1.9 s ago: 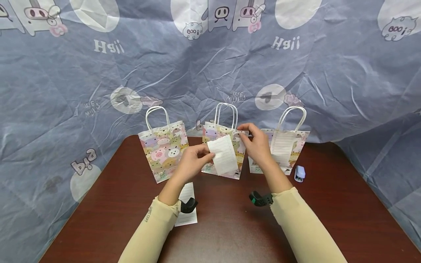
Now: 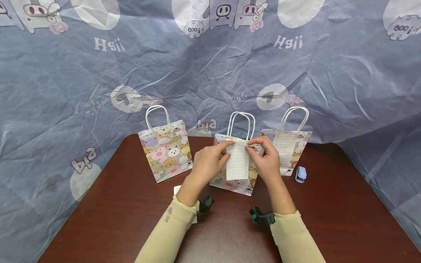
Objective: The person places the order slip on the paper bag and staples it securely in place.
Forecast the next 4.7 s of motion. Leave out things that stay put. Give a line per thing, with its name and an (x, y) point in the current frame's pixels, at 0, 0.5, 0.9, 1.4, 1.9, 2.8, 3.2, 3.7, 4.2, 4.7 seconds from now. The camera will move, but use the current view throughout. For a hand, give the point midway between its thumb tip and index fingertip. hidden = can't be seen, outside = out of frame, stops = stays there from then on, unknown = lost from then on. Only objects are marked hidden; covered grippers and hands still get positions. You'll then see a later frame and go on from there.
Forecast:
left hand: (236, 149) (233, 141) (236, 147) (234, 146) (232, 144) (235, 147) stops
right hand: (253, 146) (253, 146) (253, 146) (252, 146) (251, 147) (250, 147) (250, 147) (249, 146) (251, 146) (293, 136)

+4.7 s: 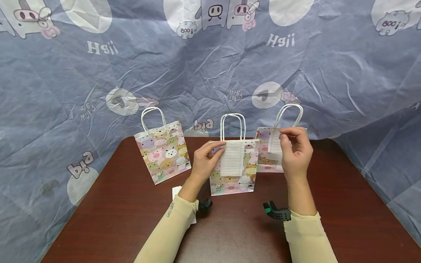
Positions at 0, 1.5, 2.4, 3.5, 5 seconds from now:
small blue stapler: (298, 171) (298, 171) (299, 171) (314, 152) (288, 136)
right hand: (288, 133) (306, 155) (301, 167) (317, 148) (293, 137)

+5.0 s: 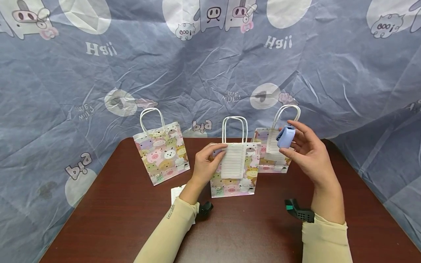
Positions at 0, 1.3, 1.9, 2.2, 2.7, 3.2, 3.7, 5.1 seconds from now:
small blue stapler: (286, 137) (244, 143) (240, 142) stops
right hand: (290, 137) (246, 144) (242, 144) stops

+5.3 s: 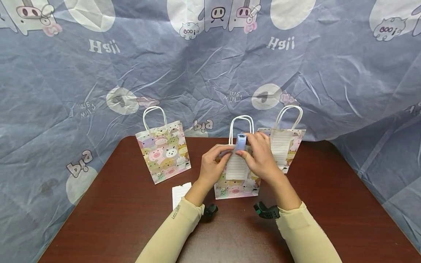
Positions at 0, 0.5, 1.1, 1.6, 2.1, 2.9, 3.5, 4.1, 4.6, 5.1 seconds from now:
animal-print paper bag: (238, 170) (237, 170) (237, 170) (237, 171) (234, 167) (226, 160) (224, 157) (225, 155) stops
white order slip: (237, 162) (237, 162) (237, 162) (237, 163) (234, 159) (225, 152) (224, 150) (223, 148) stops
small blue stapler: (241, 142) (241, 142) (240, 143) (240, 143) (246, 141) (276, 139) (302, 137) (315, 140) (308, 153) (303, 165)
left hand: (238, 151) (237, 150) (237, 150) (237, 150) (234, 149) (223, 142) (219, 140) (214, 139) stops
right hand: (243, 145) (243, 144) (242, 144) (242, 144) (244, 143) (279, 138) (307, 136) (322, 137) (316, 149) (310, 159)

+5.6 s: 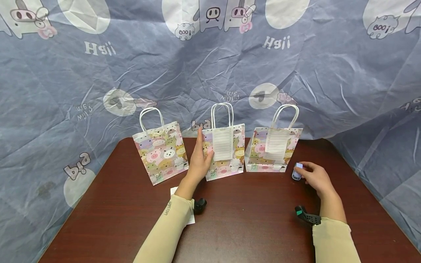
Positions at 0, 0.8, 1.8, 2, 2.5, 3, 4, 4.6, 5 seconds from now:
left hand: (211, 140) (213, 142) (209, 137) (205, 136) (199, 144) (182, 177) (181, 194) stops
right hand: (302, 165) (303, 166) (310, 159) (316, 156) (324, 138) (284, 135) (218, 129) (187, 123) (180, 121)

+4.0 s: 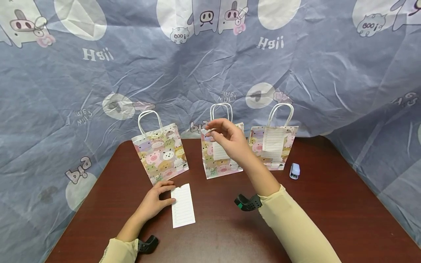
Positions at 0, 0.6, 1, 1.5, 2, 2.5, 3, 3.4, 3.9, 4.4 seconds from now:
animal-print paper bag: (160, 154) (160, 154) (160, 154) (161, 154) (159, 156) (158, 158) (158, 159) (160, 160) (162, 163) (166, 165)
white order slip: (182, 205) (182, 205) (182, 205) (182, 205) (182, 205) (181, 204) (176, 204) (177, 200) (176, 197) (175, 197)
left hand: (181, 194) (180, 197) (180, 197) (180, 197) (180, 197) (180, 197) (177, 198) (175, 195) (173, 190) (173, 189)
right hand: (214, 129) (184, 125) (177, 122) (173, 126) (172, 130) (174, 133) (173, 136) (175, 137) (177, 138) (182, 138)

